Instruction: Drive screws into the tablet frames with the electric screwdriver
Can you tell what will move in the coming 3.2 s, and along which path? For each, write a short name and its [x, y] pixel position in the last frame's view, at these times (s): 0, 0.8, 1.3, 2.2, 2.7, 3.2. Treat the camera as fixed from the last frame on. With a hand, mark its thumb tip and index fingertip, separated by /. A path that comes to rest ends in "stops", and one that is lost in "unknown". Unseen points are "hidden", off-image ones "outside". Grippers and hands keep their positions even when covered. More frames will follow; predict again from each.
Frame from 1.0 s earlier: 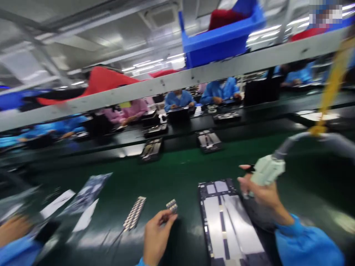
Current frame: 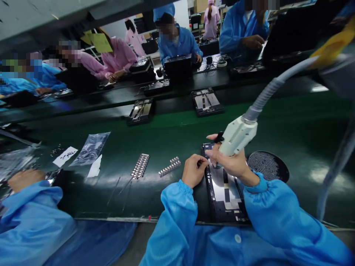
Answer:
white electric screwdriver: [237, 137] [212, 144] [238, 138] [289, 128] [280, 129] [294, 125]
left hand: [207, 162]/[207, 163] [205, 164]/[206, 162] [179, 168]/[175, 163] [205, 165]/[201, 162] [196, 166]/[192, 164] [205, 170]/[209, 168]
right hand: [206, 150]/[208, 137] [191, 156]/[194, 150] [134, 162]/[137, 156] [259, 133]/[264, 129] [252, 135]/[257, 130] [244, 136]/[249, 125]

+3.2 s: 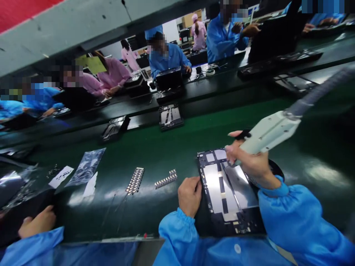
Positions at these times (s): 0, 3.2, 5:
white electric screwdriver: [268, 133] hidden [305, 127]

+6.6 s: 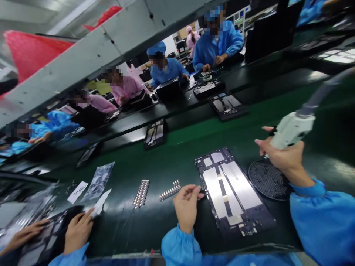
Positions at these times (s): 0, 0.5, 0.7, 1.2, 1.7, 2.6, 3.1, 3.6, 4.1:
white electric screwdriver: [290, 131] [254, 147] [213, 150] [201, 154] [196, 161] [276, 143] [269, 145] [261, 155] [211, 154]
left hand: [201, 185]/[198, 187] [206, 177]/[204, 180] [208, 178]/[200, 177] [208, 178]/[202, 177] [204, 178]/[204, 176] [206, 177]/[201, 178] [203, 176]/[197, 171] [213, 178]/[205, 160] [212, 177]/[207, 160]
right hand: [258, 139]/[264, 139] [213, 162]/[217, 150] [193, 166]/[195, 155] [186, 170]/[187, 162] [185, 176]/[185, 168] [248, 154]/[254, 150] [246, 154]/[250, 147] [216, 174]/[219, 157] [193, 170]/[195, 159]

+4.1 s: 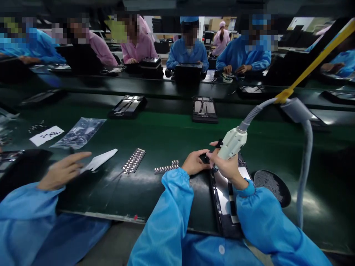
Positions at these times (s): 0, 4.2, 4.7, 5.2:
white electric screwdriver: [231, 144] [293, 150] [318, 160] [302, 157]
right hand: [207, 153]/[211, 145] [269, 150]/[269, 145] [285, 156]/[289, 155] [277, 157]/[279, 151]

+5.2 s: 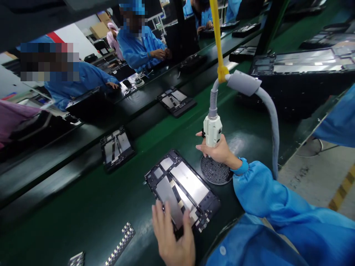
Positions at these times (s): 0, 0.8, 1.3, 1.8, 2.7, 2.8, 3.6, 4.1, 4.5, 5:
white electric screwdriver: [212, 131] [215, 144] [188, 161] [191, 156] [167, 165] [159, 167] [139, 172] [139, 180] [165, 165] [207, 138]
short strip of metal clips: [120, 245] [120, 245] [122, 241] [128, 236] [114, 255] stops
left hand: [186, 212]/[170, 201] [155, 226]/[152, 215] [134, 233]/[127, 230] [128, 240]/[134, 237] [157, 192]/[160, 190] [157, 191]/[159, 188] [160, 188]/[156, 193] [160, 190]/[158, 190] [158, 190]/[156, 192] [160, 191]/[159, 194]
right hand: [196, 146]/[197, 137] [195, 145]/[210, 155] [168, 179]/[183, 184] [170, 181]/[184, 186] [143, 198]/[144, 176] [135, 200]/[136, 178] [126, 197]/[128, 192] [125, 204]/[128, 196] [140, 192]/[140, 174] [189, 156]/[191, 145]

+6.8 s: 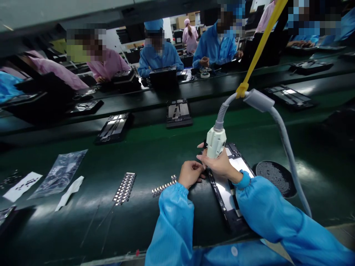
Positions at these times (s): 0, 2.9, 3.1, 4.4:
white electric screwdriver: [215, 143] [235, 148] [260, 144] [301, 150]
black tablet frame with silver panels: hidden [177, 152] [181, 155] [220, 183]
left hand: [207, 166]/[204, 170] [154, 166]/[160, 154] unknown
right hand: [197, 156]/[198, 148] [227, 155]/[226, 153] [244, 149]/[244, 148] [272, 152]/[273, 147]

